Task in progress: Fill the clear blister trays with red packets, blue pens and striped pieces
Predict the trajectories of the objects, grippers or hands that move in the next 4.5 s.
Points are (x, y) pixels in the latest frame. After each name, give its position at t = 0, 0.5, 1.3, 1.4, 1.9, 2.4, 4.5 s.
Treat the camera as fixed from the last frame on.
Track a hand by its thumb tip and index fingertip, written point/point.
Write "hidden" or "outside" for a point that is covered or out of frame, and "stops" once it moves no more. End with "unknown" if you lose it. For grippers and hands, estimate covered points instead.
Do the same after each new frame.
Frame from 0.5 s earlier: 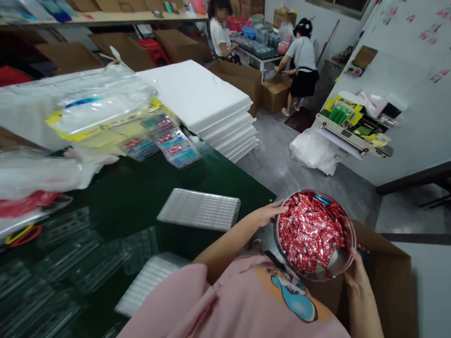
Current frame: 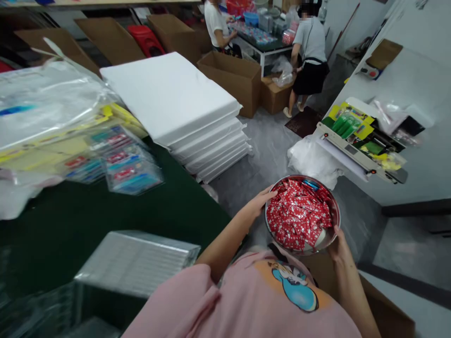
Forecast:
round metal bowl of red packets: (302, 214) (288, 143) (255, 73) (249, 71) (237, 60) (241, 67) (152, 69)
left hand: (279, 193)/(282, 186) (269, 131)/(268, 130) (242, 69)/(239, 74) (237, 66)/(234, 72) (225, 54)/(225, 60) (233, 66)/(229, 68) (153, 89)/(154, 94)
right hand: (335, 224)/(325, 215) (311, 142)/(305, 143) (272, 67)/(269, 70) (267, 64)/(264, 68) (251, 55)/(249, 58) (250, 61)/(244, 62) (155, 57)/(150, 60)

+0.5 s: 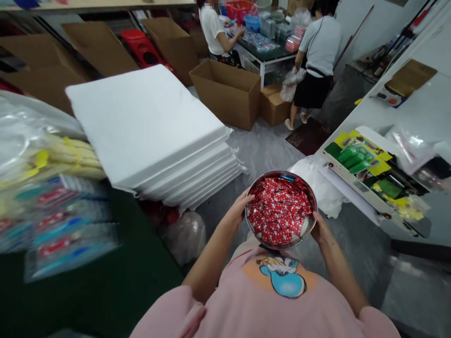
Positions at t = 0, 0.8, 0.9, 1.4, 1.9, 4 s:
round metal bowl of red packets: (281, 209) (247, 100) (241, 96) (229, 79) (235, 84) (131, 86)
left hand: (256, 196)/(257, 186) (231, 95)/(229, 100) (225, 91)/(223, 96) (214, 72)/(215, 78) (225, 84)/(222, 85) (131, 109)/(133, 114)
right hand: (312, 212)/(304, 205) (268, 93)/(266, 95) (262, 89)/(260, 91) (246, 73)/(245, 76) (246, 77)/(240, 77) (135, 72)/(131, 74)

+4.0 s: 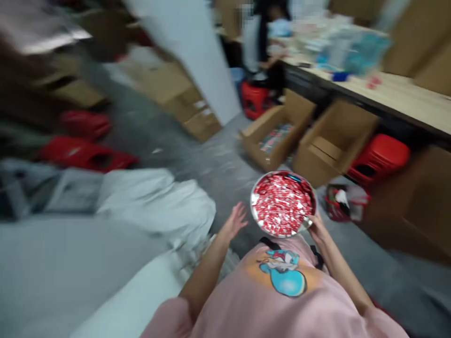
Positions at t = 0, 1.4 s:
round metal bowl of red packets: (283, 204) (129, 124)
left hand: (236, 204)/(241, 200) (116, 133)/(114, 136)
right hand: (306, 215)/(308, 203) (147, 116)/(150, 118)

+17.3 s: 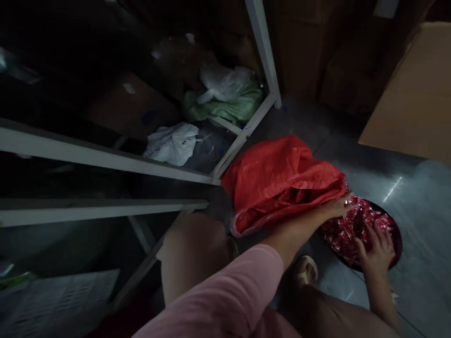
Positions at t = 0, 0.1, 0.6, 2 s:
left hand: (358, 207)/(354, 194) (358, 213)/(355, 199) (357, 223)/(357, 204) (326, 213)/(330, 204)
right hand: (360, 238)/(372, 224) (372, 232)/(382, 219) (365, 220)/(365, 211) (338, 243)/(334, 233)

